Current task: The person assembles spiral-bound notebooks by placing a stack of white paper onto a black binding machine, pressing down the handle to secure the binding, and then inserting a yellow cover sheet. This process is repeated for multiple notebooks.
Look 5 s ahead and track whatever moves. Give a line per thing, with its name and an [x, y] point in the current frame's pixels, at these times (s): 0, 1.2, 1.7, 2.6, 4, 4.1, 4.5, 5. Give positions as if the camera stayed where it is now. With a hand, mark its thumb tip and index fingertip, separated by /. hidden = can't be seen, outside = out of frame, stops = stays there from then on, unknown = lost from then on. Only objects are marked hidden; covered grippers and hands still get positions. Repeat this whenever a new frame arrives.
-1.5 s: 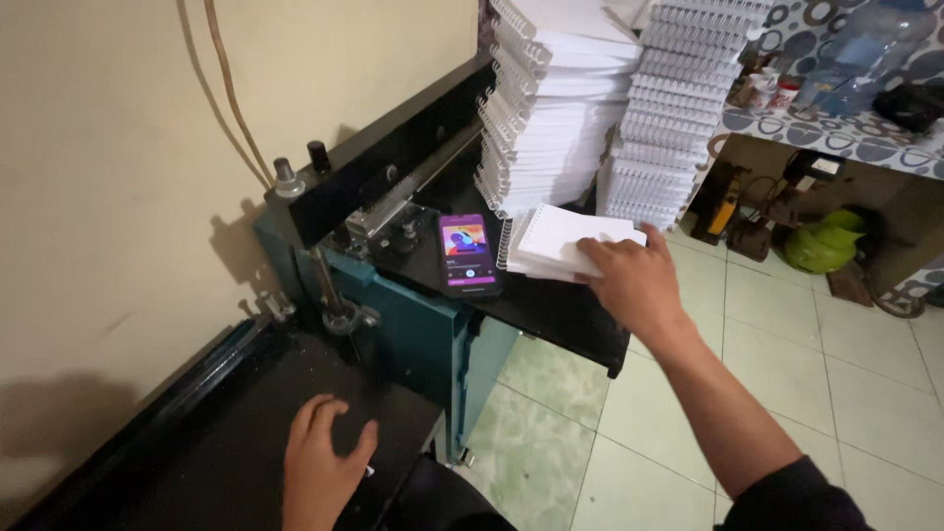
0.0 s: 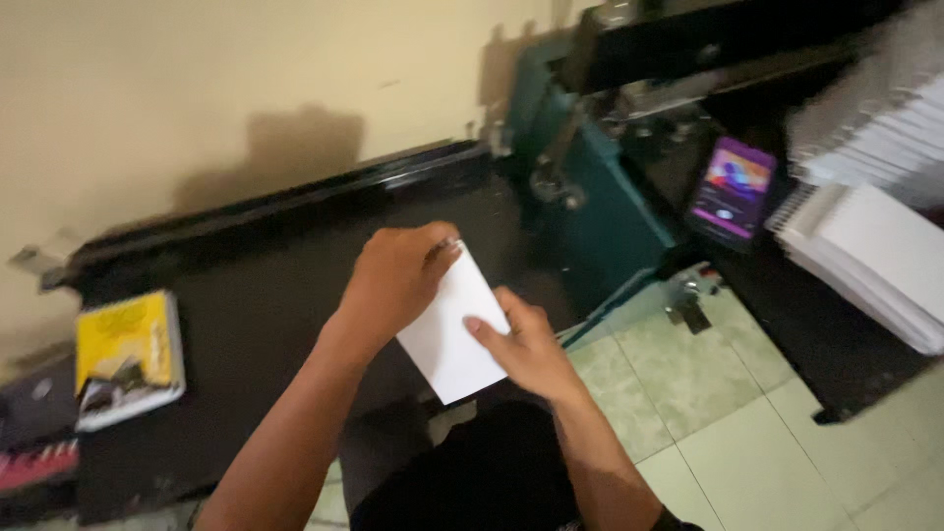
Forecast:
spiral notebook with yellow cover and white pages: [450, 324] [402, 355] [383, 362] [384, 356] [356, 244] stops
left hand: [453, 261]/[454, 258] [374, 319]/[381, 307] [378, 299]/[387, 296] [376, 298]/[380, 317] [361, 299]/[352, 277] [360, 295]/[351, 275] [355, 291]/[345, 272] [355, 293]/[343, 273]
right hand: [471, 337]/[483, 337] [421, 351]/[417, 337] [405, 359]/[399, 346] [405, 343]/[404, 334] [387, 290]/[381, 267] [385, 286]/[381, 263] stops

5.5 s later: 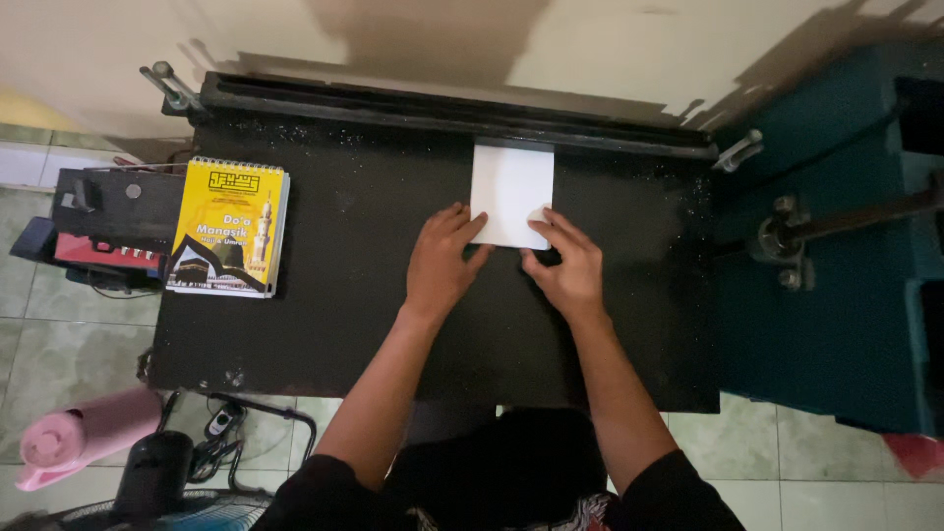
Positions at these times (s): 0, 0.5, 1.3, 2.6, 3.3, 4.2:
spiral notebook with yellow cover and white pages: [512, 192] [514, 206] [592, 352] [668, 498] [608, 494] [542, 356]
left hand: [490, 256]/[487, 226] [501, 267]/[494, 216] [540, 428]/[563, 407] [497, 503]/[511, 490] [605, 472]/[625, 405] [549, 347]/[535, 304]
right hand: [525, 258]/[532, 230] [519, 274]/[546, 218] [550, 411]/[576, 302] [643, 507]/[614, 363] [625, 527]/[584, 411] [544, 339]/[561, 304]

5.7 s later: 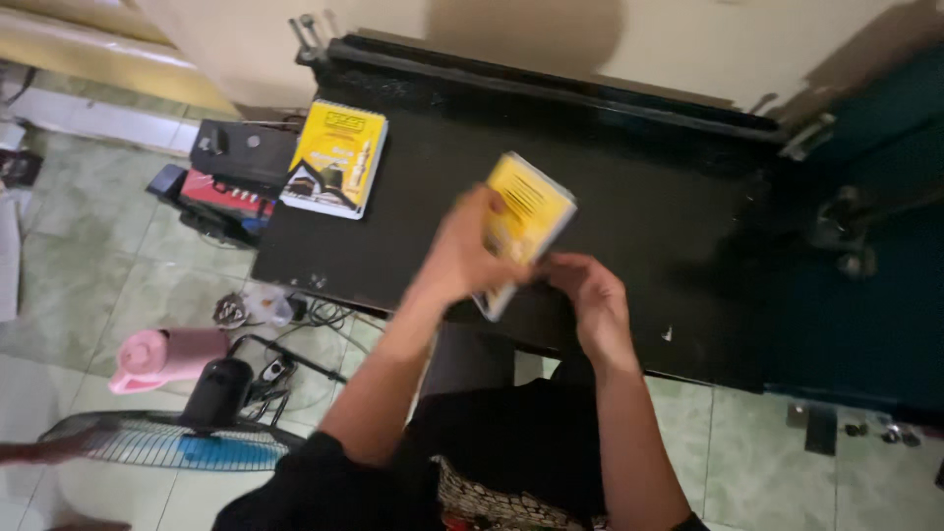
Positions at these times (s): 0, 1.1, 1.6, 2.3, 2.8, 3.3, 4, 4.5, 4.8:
spiral notebook with yellow cover and white pages: [518, 224] [337, 153] stops
spiral notebook with yellow cover and white pages: hidden hidden hidden outside [756, 444] [739, 434] [702, 393] [684, 373] [658, 351]
left hand: [531, 278]/[497, 217] [383, 174]/[311, 133] [458, 197]/[419, 159] [758, 423]/[782, 346] [752, 401]/[742, 371] [736, 400]/[734, 403] [746, 358]/[769, 358] [733, 336]/[733, 335] [708, 312]/[711, 311]
right hand: [604, 288]/[557, 267] [636, 343]/[637, 325] unknown

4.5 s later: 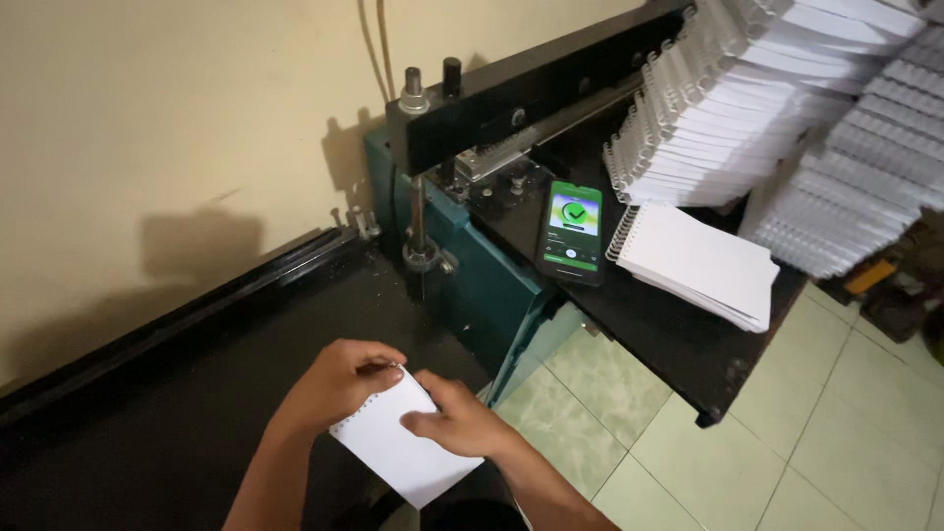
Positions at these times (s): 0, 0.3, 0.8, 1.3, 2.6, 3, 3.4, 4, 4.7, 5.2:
spiral notebook with yellow cover and white pages: [406, 438] [381, 441] [324, 442] [266, 399] [222, 369] [223, 367] [224, 367] [224, 374] [225, 391] [232, 397]
left hand: [402, 385]/[409, 381] [375, 387]/[383, 381] [272, 421]/[278, 412] [291, 450]/[240, 419] [250, 416]/[219, 391] [254, 416]/[219, 390] [259, 417]/[223, 389] [260, 419]/[212, 385] [261, 444]/[216, 402] [247, 439]/[193, 409]
right hand: [409, 431]/[407, 410] [394, 441]/[391, 417] [350, 445]/[345, 416] [283, 415]/[303, 362] [271, 402]/[252, 377] [270, 402]/[252, 376] [271, 403]/[250, 376] [275, 406]/[261, 355] [286, 419]/[271, 356] [293, 421]/[288, 367]

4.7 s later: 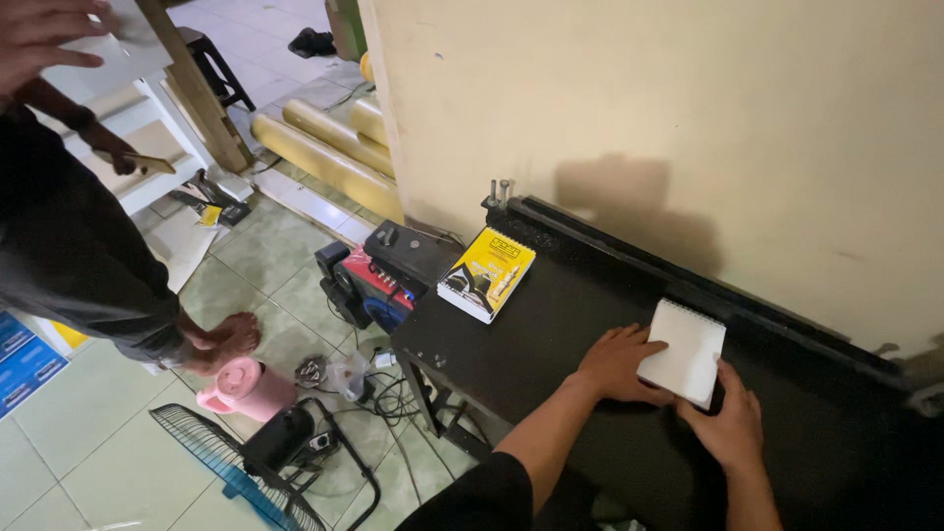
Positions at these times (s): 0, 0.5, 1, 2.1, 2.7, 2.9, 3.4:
spiral notebook with yellow cover and white pages: [683, 351] [683, 360] [732, 388] [770, 458] [769, 495] [777, 528] [724, 435]
left hand: [674, 407]/[668, 349] [665, 391]/[663, 338] [713, 443]/[692, 349] [715, 487]/[756, 459] [746, 361]/[730, 307] [788, 478]/[796, 439] [714, 436]/[715, 404]
right hand: [681, 409]/[722, 368] [686, 419]/[724, 388] [736, 415]/[757, 402] [723, 476]/[791, 435] outside/[750, 459] outside/[741, 487] [773, 530]/[785, 517]

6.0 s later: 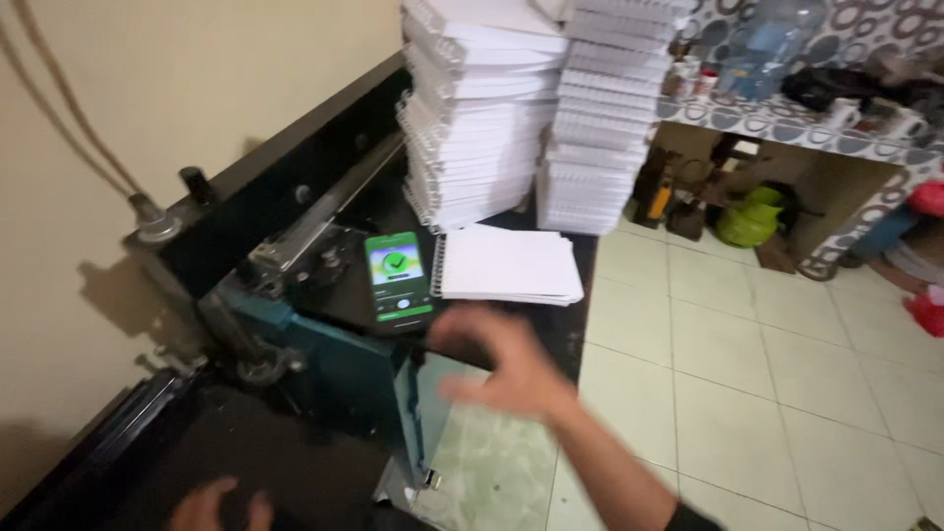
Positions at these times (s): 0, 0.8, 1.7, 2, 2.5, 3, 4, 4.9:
spiral notebook with white pages: [506, 263] [504, 248] [415, 370] [375, 387] [334, 407] [292, 422] outside outside
right hand: [435, 397]/[440, 341] [530, 279]/[508, 245] [435, 376]/[431, 351] [399, 388]/[398, 367] [369, 407]/[359, 375] [332, 424]/[327, 401] outside/[235, 509] outside

